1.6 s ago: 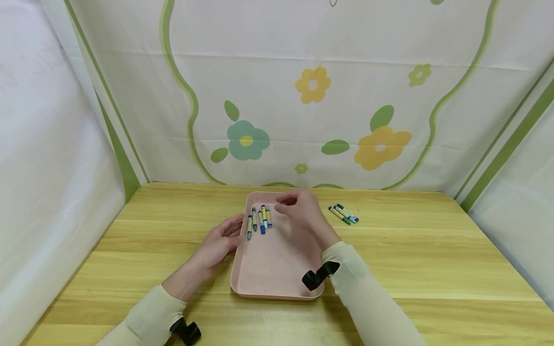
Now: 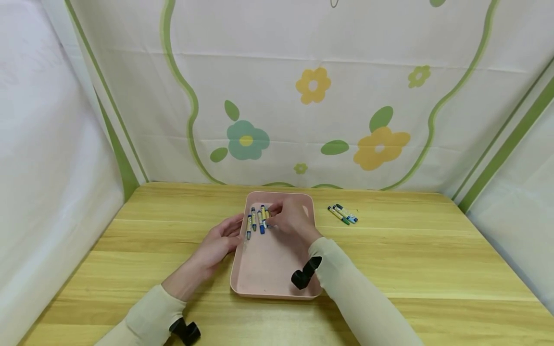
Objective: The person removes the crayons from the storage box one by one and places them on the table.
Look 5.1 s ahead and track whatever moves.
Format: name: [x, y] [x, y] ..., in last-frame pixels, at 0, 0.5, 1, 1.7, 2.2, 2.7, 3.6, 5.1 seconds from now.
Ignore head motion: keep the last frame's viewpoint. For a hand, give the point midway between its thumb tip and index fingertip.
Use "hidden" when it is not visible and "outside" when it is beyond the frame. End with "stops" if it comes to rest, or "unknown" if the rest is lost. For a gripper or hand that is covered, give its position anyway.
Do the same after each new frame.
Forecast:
teal blue crayon: [267, 216] [269, 216] [270, 215] [277, 208] [293, 200] [313, 195] [347, 202] [350, 210]
right hand: [266, 219] [267, 217] [270, 218] [277, 211] [292, 201] [315, 196] [349, 204] [354, 206]

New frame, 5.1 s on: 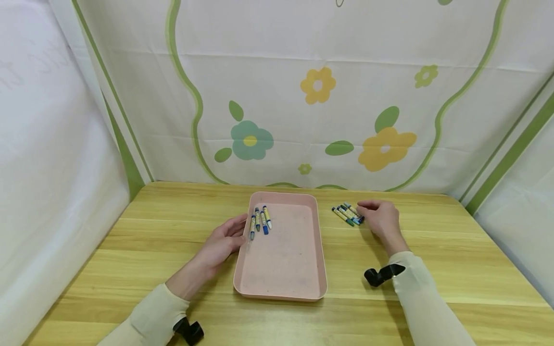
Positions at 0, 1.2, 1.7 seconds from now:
right hand: [359, 207] [332, 197] unknown

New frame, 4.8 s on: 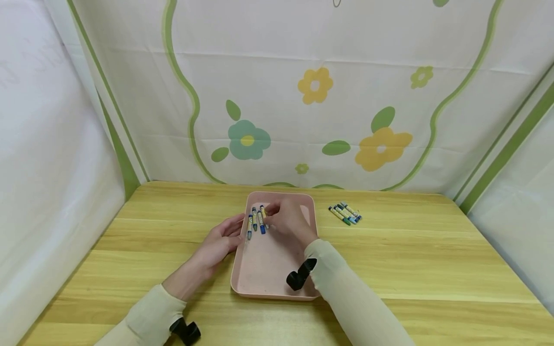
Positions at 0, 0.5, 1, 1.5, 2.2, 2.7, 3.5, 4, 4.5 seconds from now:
white crayon: [264, 216] [264, 216] [266, 215] [266, 214] [267, 213] [269, 209] [286, 200] [304, 194] [327, 195]
right hand: [263, 217] [262, 218] [266, 216] [263, 216] [267, 215] [270, 211] [286, 201] [306, 195] [328, 196]

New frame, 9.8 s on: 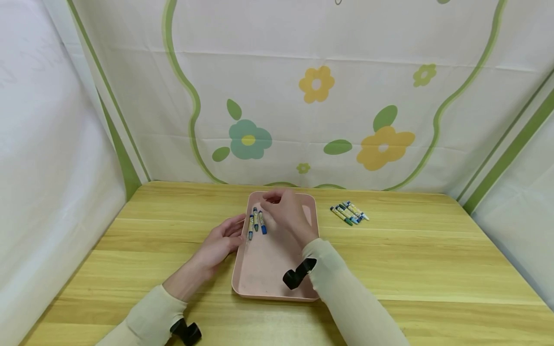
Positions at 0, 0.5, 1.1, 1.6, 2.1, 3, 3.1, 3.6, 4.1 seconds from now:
right hand: [260, 201] [259, 207] [258, 212] [257, 218] [260, 219] [260, 222] [261, 222] [262, 217] [263, 214]

